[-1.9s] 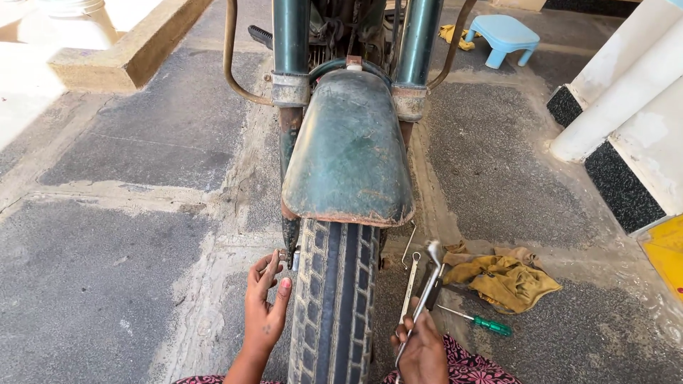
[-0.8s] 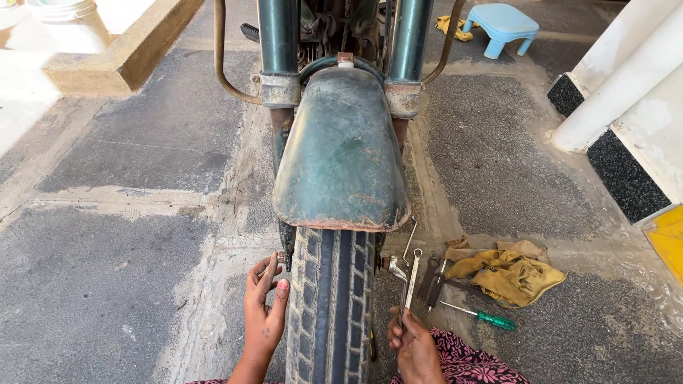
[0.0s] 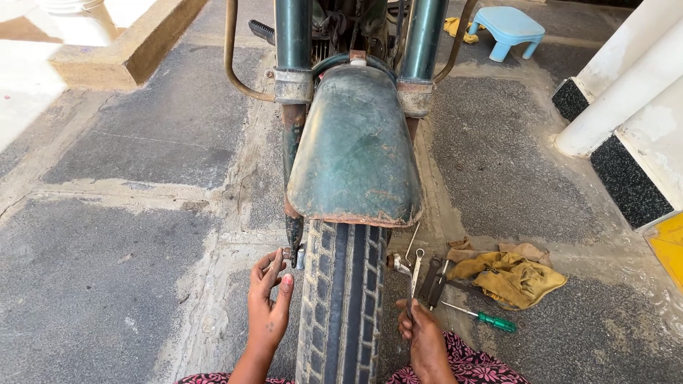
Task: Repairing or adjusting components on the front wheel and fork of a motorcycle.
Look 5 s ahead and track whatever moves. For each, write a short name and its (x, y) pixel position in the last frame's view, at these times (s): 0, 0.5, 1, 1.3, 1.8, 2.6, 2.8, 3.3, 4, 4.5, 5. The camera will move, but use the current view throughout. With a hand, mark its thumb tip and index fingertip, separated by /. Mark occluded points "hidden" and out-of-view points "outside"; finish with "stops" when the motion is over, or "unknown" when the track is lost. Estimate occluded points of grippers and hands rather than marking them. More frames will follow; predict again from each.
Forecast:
large offset ring spanner: (411, 309) (411, 310) (411, 307) (437, 309) (442, 299) (474, 284) (471, 292) (482, 293) (416, 307) (414, 310) (408, 311)
right hand: (416, 300)/(397, 306) (417, 306)/(397, 308) (418, 301)/(400, 305) (448, 300)/(445, 286) (438, 308)/(444, 280) (451, 304)/(446, 302) (446, 302)/(441, 291) (477, 295)/(471, 288) (428, 297)/(411, 297) (416, 302)/(400, 301) (408, 304)/(390, 302)

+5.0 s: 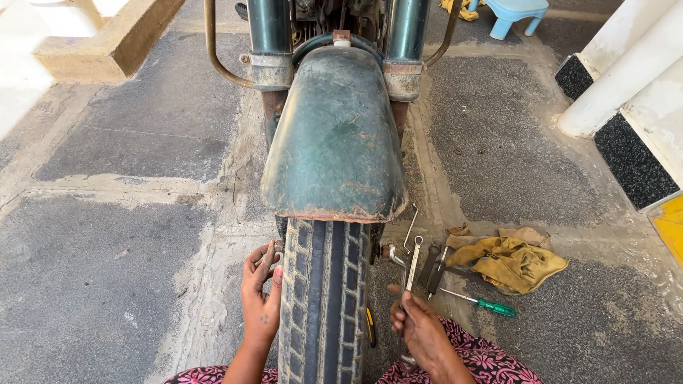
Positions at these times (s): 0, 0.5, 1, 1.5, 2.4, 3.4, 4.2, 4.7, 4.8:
large offset ring spanner: (406, 301) (407, 299) (410, 297) (409, 298) (400, 283) (399, 270) (408, 270) (432, 280) (433, 282)
right hand: (405, 294)/(388, 292) (408, 294)/(393, 291) (411, 291)/(394, 288) (410, 291)/(393, 289) (403, 279)/(388, 269) (402, 260)/(394, 263) (410, 266)/(402, 254) (447, 257)/(431, 258) (452, 258)/(436, 258)

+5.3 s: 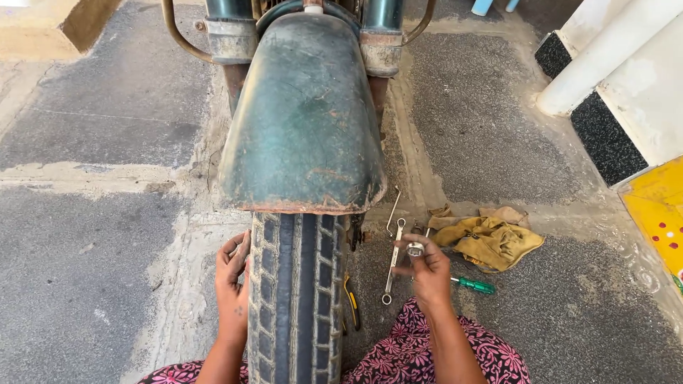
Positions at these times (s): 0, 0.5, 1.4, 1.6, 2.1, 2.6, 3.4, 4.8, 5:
large offset ring spanner: (417, 259) (410, 261) (395, 266) (399, 263) (432, 253) (403, 263) (391, 262) stops
right hand: (410, 248)/(404, 236) (425, 257)/(426, 245) (396, 267)/(396, 270) (396, 268)/(390, 271) (417, 252)/(412, 241) (406, 250)/(394, 254) (394, 249)/(383, 266) (394, 247)/(384, 255) (396, 250)/(386, 259)

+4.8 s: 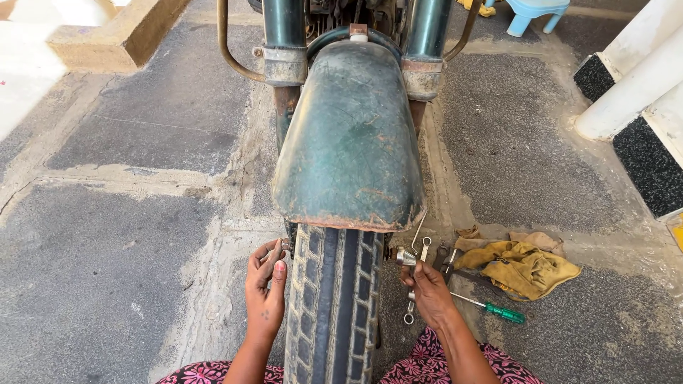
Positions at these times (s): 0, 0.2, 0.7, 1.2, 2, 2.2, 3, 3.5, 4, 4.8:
large offset ring spanner: (412, 274) (413, 277) (406, 275) (414, 274) (420, 272) (421, 273) (423, 279) (423, 277) (417, 291) (439, 294)
right hand: (418, 265)/(407, 272) (420, 268)/(409, 276) (413, 264)/(399, 268) (420, 264)/(407, 271) (421, 262)/(412, 270) (423, 256)/(416, 262) (440, 254)/(413, 260) (433, 261)/(415, 272) (420, 269)/(403, 276) (418, 281)/(418, 278)

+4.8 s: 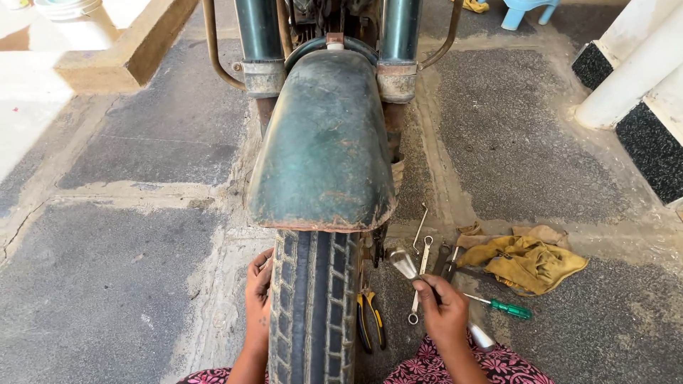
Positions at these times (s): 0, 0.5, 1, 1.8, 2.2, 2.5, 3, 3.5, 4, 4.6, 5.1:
large offset ring spanner: (439, 297) (439, 291) (490, 273) (454, 281) (427, 290) (419, 298) (417, 299) (420, 298) (420, 290) hidden hidden
left hand: (280, 273)/(279, 252) (279, 271)/(279, 251) (280, 255)/(290, 253) (287, 253)/(291, 257) (267, 254)/(265, 244) (263, 268)/(229, 248) (214, 266)/(232, 251) (272, 268)/(277, 250) (287, 272)/(280, 246) (234, 267)/(263, 253) (257, 262)/(279, 250)
right hand: (416, 284)/(417, 280) (436, 272)/(425, 262) (485, 266)/(485, 259) (448, 275)/(452, 267) (418, 270)/(409, 269) (409, 277)/(397, 273) (405, 280)/(393, 276) (423, 269)/(414, 281) (426, 266)/(420, 272) (373, 254)/(369, 259) (344, 270)/(340, 274)

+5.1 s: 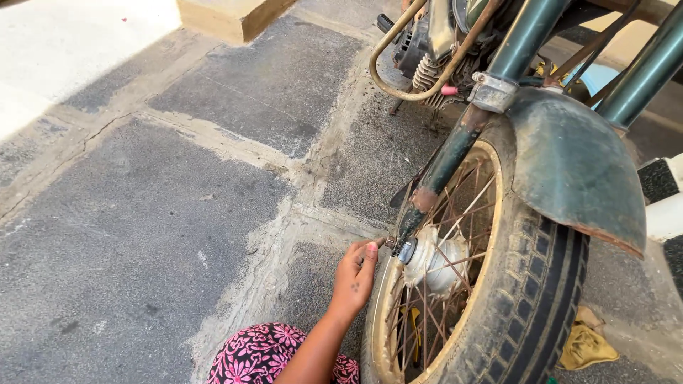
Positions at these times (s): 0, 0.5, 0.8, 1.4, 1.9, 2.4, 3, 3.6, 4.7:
large offset ring spanner: hidden hidden (466, 296) (473, 293) (465, 292) (467, 292) (468, 293) (469, 294) (442, 303)
left hand: (373, 244)/(382, 240) (362, 247)/(363, 239) (360, 254)/(360, 243) (352, 265)/(356, 252) (361, 261)/(365, 255) (363, 258)/(367, 255) (365, 261)/(369, 257) (366, 259)/(369, 256) (367, 254)/(369, 255)
right hand: (428, 274)/(422, 277) (440, 280)/(434, 279) (459, 283)/(453, 282) (479, 283)/(465, 291) (473, 284)/(462, 287) (475, 283)/(463, 286) (479, 282)/(467, 279) (477, 284)/(463, 279) (446, 301)/(437, 316)

